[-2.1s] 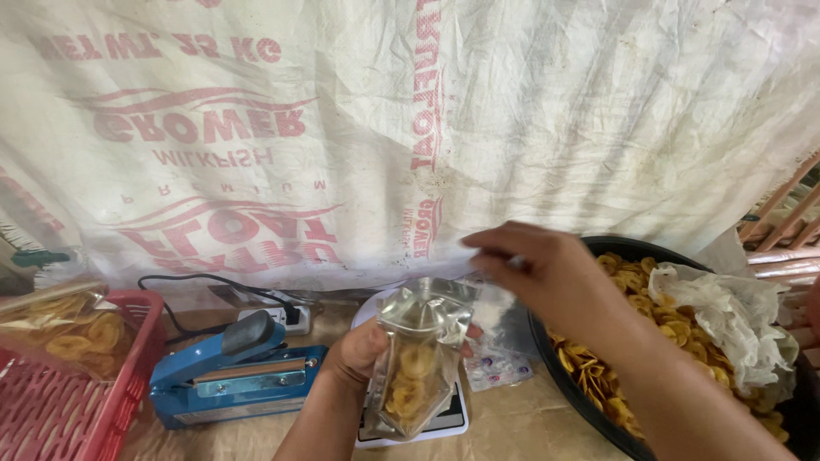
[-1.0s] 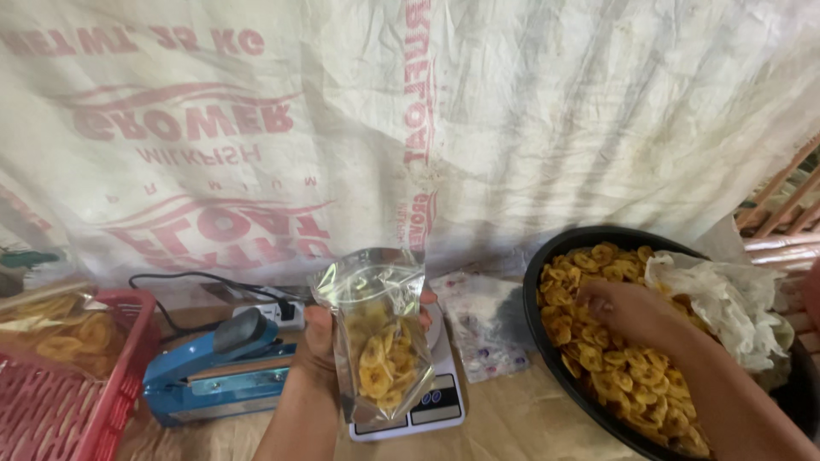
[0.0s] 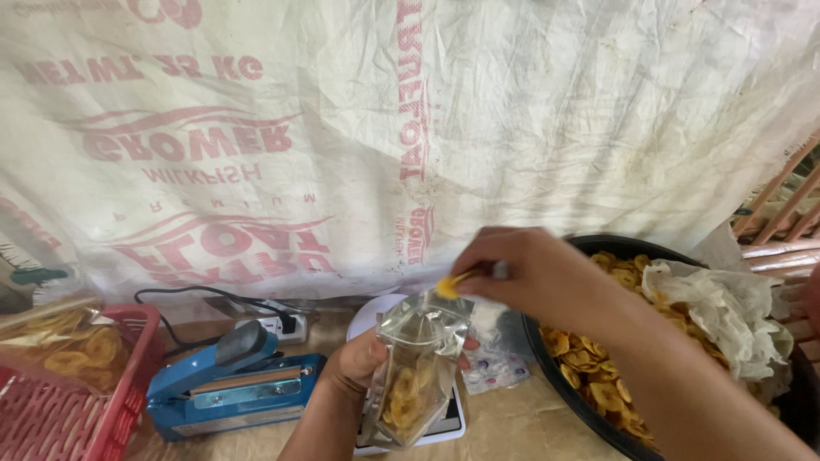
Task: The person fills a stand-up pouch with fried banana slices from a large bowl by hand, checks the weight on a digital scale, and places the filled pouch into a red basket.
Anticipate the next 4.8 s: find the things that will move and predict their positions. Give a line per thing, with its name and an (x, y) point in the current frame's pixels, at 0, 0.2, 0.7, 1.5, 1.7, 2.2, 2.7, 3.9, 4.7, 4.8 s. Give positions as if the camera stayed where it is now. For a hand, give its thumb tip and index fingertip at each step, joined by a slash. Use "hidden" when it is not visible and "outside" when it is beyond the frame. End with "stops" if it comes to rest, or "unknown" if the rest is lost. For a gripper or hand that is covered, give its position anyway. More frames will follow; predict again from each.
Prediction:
clear silver stand-up pouch: (414, 369) (411, 364) (394, 353) (380, 345) (378, 342) (372, 341) (370, 338) (390, 350) (370, 335) (369, 334)
fried banana slice: hidden hidden hidden hidden hidden hidden (637, 314) (566, 258) hidden hidden
left hand: (375, 343)/(456, 311) (367, 338)/(452, 294) (341, 324)/(431, 294) (316, 322)/(414, 284) (310, 320)/(412, 283) (305, 320)/(408, 283) (300, 318)/(405, 280) (345, 326)/(432, 296) (305, 310)/(404, 278) (304, 308)/(403, 276)
right hand: (464, 290)/(457, 276) (460, 277)/(452, 265) (572, 324)/(573, 295) (635, 372)/(620, 309) (620, 327)/(611, 287) (642, 316)/(633, 304) (635, 315)/(635, 309) (526, 262)/(527, 252) (659, 348)/(670, 341) (656, 355)/(666, 342)

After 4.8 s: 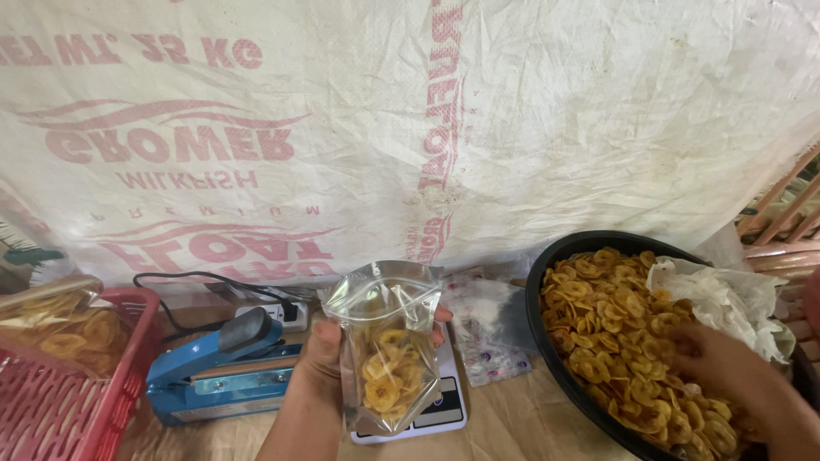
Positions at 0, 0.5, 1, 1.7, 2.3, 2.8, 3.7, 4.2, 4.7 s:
clear silver stand-up pouch: (386, 348) (384, 350) (384, 352) (402, 356) (395, 351) (395, 351) (393, 350) (415, 362) (398, 349)
fried banana slice: hidden hidden hidden hidden hidden hidden hidden (509, 252) (403, 346)
left hand: (317, 325)/(420, 281) (317, 327)/(421, 283) (318, 329)/(418, 283) (348, 328)/(439, 296) (336, 326)/(428, 288) (335, 324)/(428, 286) (335, 323)/(426, 285) (385, 352)/(461, 307) (355, 338)/(435, 282)
right hand: (668, 354)/(677, 340) (674, 332)/(683, 326) (625, 317)/(624, 301) (634, 303)/(613, 288) (632, 295)/(628, 276) (638, 317)/(626, 300) (613, 325)/(608, 303) (512, 264)/(514, 254) (617, 253)/(626, 264)

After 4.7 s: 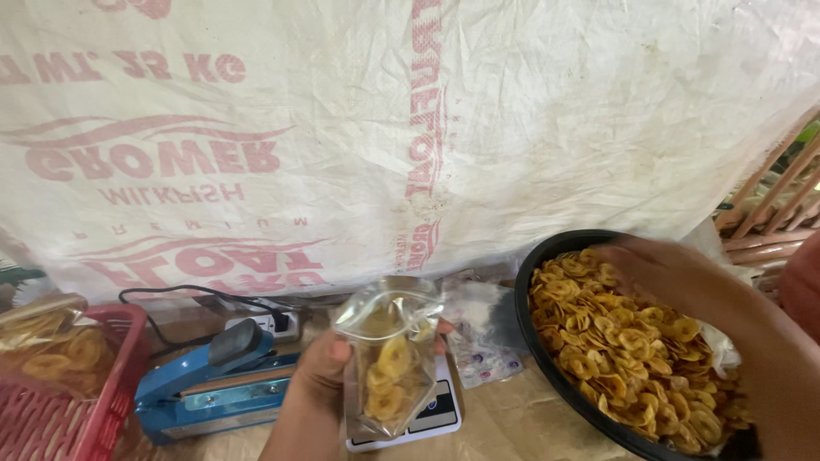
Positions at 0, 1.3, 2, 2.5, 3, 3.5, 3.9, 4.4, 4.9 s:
clear silver stand-up pouch: (389, 357) (386, 351) (389, 356) (409, 361) (413, 376) (412, 366) (410, 362) (412, 359) (409, 367)
fried banana slice: (395, 355) (390, 350) (394, 355) (412, 361) hidden hidden hidden hidden hidden
fried banana slice: hidden hidden (640, 333) (617, 331) hidden hidden hidden hidden hidden
fried banana slice: hidden hidden hidden hidden hidden hidden hidden (648, 317) (626, 314)
left hand: (346, 349)/(426, 288) (319, 337)/(416, 290) (334, 340)/(419, 286) (369, 349)/(445, 302) (372, 369)/(455, 315) (366, 350)/(446, 308) stops
right hand: (605, 253)/(614, 264) (635, 299)/(631, 289) (655, 334)/(650, 323) (615, 331)/(628, 323) (468, 286)/(455, 268) (576, 316)/(574, 308) (620, 381)/(626, 366) (638, 319)/(642, 302) (625, 314)/(631, 305)

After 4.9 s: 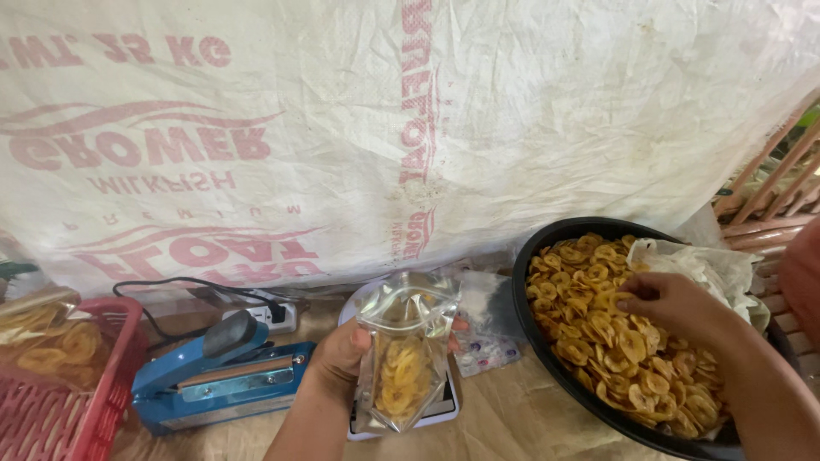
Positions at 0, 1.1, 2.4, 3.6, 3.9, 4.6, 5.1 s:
clear silver stand-up pouch: (405, 352) (404, 350) (421, 365) (400, 352) stops
left hand: (360, 337)/(440, 295) (354, 333)/(438, 295) (385, 343)/(461, 306) (348, 325)/(434, 290) (345, 323)/(432, 287) (349, 323)/(433, 285) (351, 324)/(439, 286)
right hand: (619, 302)/(625, 294) (601, 371)/(578, 339) (571, 286)/(572, 272) (627, 337)/(634, 315) (618, 327)/(618, 280) (575, 331)/(566, 304) (644, 284)/(636, 275)

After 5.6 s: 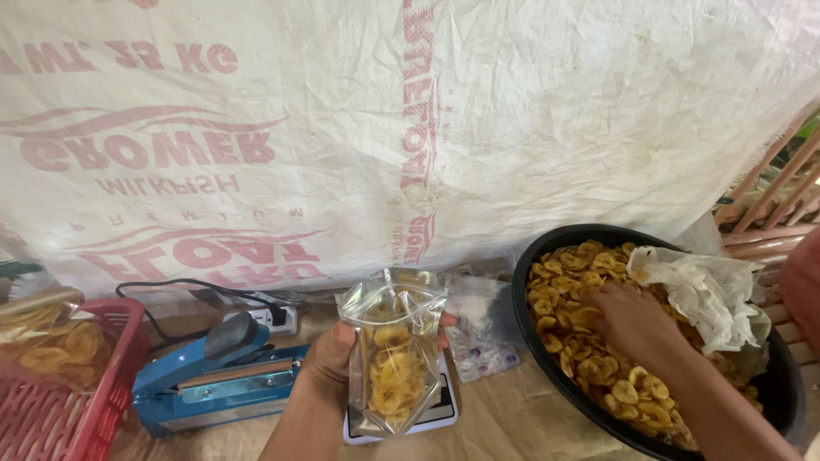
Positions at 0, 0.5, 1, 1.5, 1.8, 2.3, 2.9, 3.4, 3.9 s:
clear silver stand-up pouch: (392, 351) (395, 348) (397, 355) (402, 358) (403, 358) (415, 366) (395, 355) stops
fried banana slice: hidden hidden hidden hidden (630, 300) (436, 294) hidden hidden hidden
left hand: (340, 323)/(428, 287) (343, 323)/(430, 288) (349, 328)/(433, 294) (352, 327)/(443, 301) (360, 333)/(444, 302) (381, 345)/(458, 310) (347, 334)/(432, 296) stops
right hand: (588, 321)/(587, 299) (619, 354)/(627, 327) (614, 346)/(654, 353) (610, 316)/(631, 314) (628, 292)/(627, 285) (442, 291)/(426, 275) (548, 331)/(540, 316) (613, 319)/(596, 298) (595, 323)/(602, 312)

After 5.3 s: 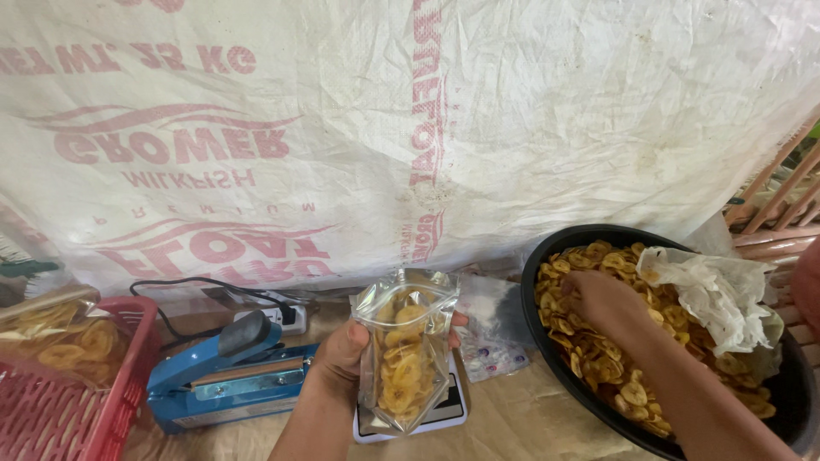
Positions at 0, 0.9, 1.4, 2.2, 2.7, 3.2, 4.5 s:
clear silver stand-up pouch: (405, 352) (422, 361) (408, 359) (398, 354) (403, 348) (414, 355) (414, 357)
left hand: (357, 330)/(442, 292) (380, 341)/(460, 304) (362, 336)/(448, 294) (344, 333)/(433, 289) (345, 327)/(436, 289) (367, 330)/(452, 298) (361, 342)/(450, 298)
right hand: (562, 301)/(567, 289) (492, 272)/(497, 258) (491, 255)/(483, 236) (619, 328)/(613, 315) (587, 281)/(587, 274) (568, 267)/(574, 259) (598, 334)/(593, 316)

